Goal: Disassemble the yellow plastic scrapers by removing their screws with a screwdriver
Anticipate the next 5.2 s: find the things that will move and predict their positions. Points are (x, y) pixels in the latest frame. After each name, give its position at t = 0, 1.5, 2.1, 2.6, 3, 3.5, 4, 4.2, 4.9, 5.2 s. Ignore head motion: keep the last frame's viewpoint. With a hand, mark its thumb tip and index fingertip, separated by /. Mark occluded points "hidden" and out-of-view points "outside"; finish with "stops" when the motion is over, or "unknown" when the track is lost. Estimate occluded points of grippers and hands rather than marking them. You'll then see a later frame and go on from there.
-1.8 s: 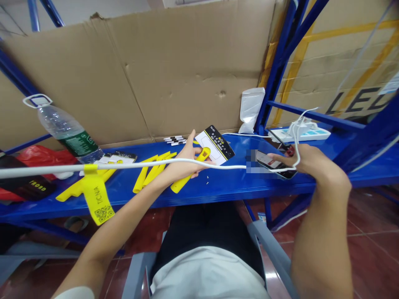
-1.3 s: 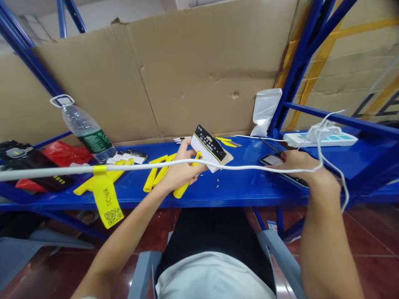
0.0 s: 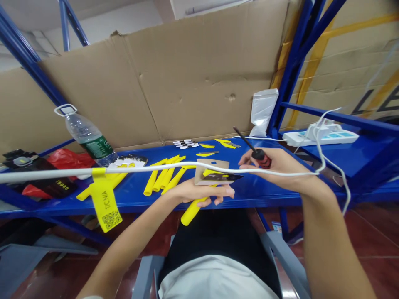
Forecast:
red and black screwdriver: hidden (249, 164) (283, 148) (314, 131) (315, 130) (283, 136) (265, 136) (259, 140) (263, 151) (250, 153)
yellow plastic scraper: (201, 199) (207, 192) (225, 176) (244, 140) (249, 134) (232, 148) (211, 164) (200, 176) (202, 182) (202, 182)
black and white cardboard sleeve: (215, 174) (223, 194) (212, 192) (193, 146) (195, 144) (197, 142) (190, 142) stops
left hand: (238, 191)/(230, 199) (206, 169)/(230, 185) (214, 199)/(232, 189) (196, 143)/(198, 155) unknown

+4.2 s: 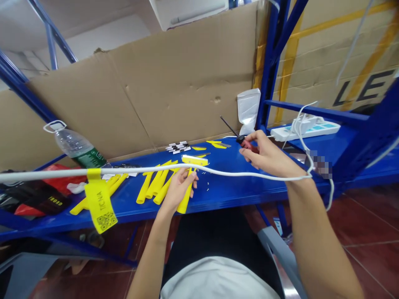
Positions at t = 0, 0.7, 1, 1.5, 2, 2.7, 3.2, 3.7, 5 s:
red and black screwdriver: (241, 140) (242, 150) (232, 153) (227, 153) (224, 156) (218, 151) (221, 148) (218, 151) (217, 152)
yellow plastic scraper: (190, 179) (192, 185) (193, 185) (192, 184) (192, 184) (183, 170) (188, 162) (189, 165) (188, 167)
left hand: (201, 171)/(195, 169) (204, 178)/(200, 180) (204, 178)/(200, 179) (205, 178)/(198, 180) (203, 176)/(197, 182) (195, 162)/(187, 166) (200, 152)/(192, 155) (200, 156)/(192, 159) (196, 158)/(193, 161)
right hand: (232, 150)/(246, 143) (230, 144)/(250, 134) (220, 150)/(238, 139) (217, 151)/(234, 141) (217, 158)/(228, 149) (217, 150)/(222, 149) (222, 142)/(227, 142) (217, 147)/(222, 143) (218, 147)/(221, 147)

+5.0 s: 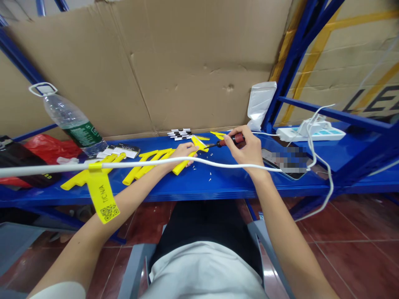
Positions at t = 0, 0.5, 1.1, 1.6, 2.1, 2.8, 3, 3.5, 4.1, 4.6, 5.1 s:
right hand: (227, 138)/(230, 138) (228, 138)/(232, 136) (228, 137)/(234, 135) (227, 137)/(233, 135) (228, 137)/(232, 134) (227, 136)/(232, 136) (227, 137)/(232, 135) (227, 136)/(235, 131) (229, 136)/(233, 134) stops

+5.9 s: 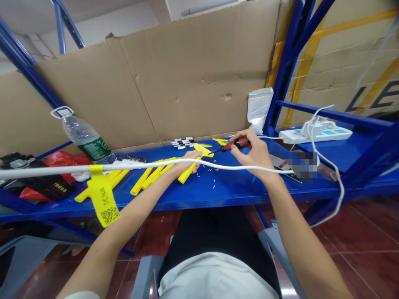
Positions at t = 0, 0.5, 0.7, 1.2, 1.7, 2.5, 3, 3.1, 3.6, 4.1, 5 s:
red and black screwdriver: (229, 146) (228, 144) (226, 145) (224, 145) (225, 148) (222, 147) stops
left hand: (205, 151)/(201, 160) (205, 154)/(205, 155) (206, 155)/(206, 156) (207, 156)/(206, 154) (210, 157)/(207, 155) (208, 156)/(205, 155) stops
right hand: (233, 146)/(233, 142) (232, 144)/(233, 139) (229, 145)/(230, 141) (229, 145)/(228, 141) (224, 142)/(229, 144) (224, 145)/(226, 142) stops

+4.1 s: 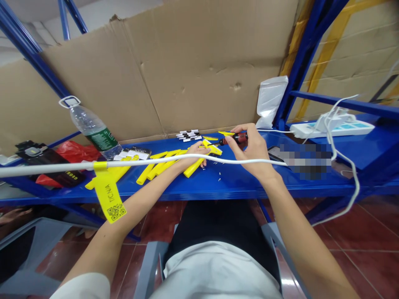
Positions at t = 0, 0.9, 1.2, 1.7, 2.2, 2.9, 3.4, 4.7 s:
red and black screwdriver: (227, 140) (227, 140) (229, 137) (237, 136) (236, 135) (235, 137) (234, 137) (240, 141)
left hand: (213, 149)/(210, 148) (213, 148)/(209, 146) (215, 144)/(210, 143) (220, 146)/(216, 144) (220, 146)/(215, 144) (221, 149)/(216, 145) (220, 149)/(215, 146) (211, 143)/(218, 144)
right hand: (230, 139)/(234, 134) (230, 138)/(233, 134) (232, 138)/(235, 132) (239, 133)/(243, 129) (237, 133)/(240, 130) (238, 134)/(241, 130) (237, 135)/(240, 132) (246, 131)/(249, 132)

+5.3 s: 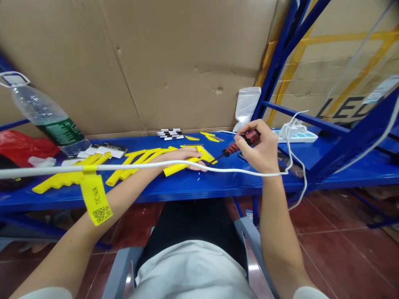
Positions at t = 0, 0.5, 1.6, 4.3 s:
red and black screwdriver: (234, 148) (243, 148) (259, 137) (257, 113)
yellow plastic scraper: (188, 162) (191, 162) (205, 162) (164, 159)
left hand: (204, 154)/(202, 161) (205, 155)/(210, 163) (216, 166)/(220, 165) (104, 158)/(99, 158)
right hand: (238, 138)/(242, 136) (248, 136)/(253, 134) (270, 125)/(277, 125) (265, 113)/(260, 115)

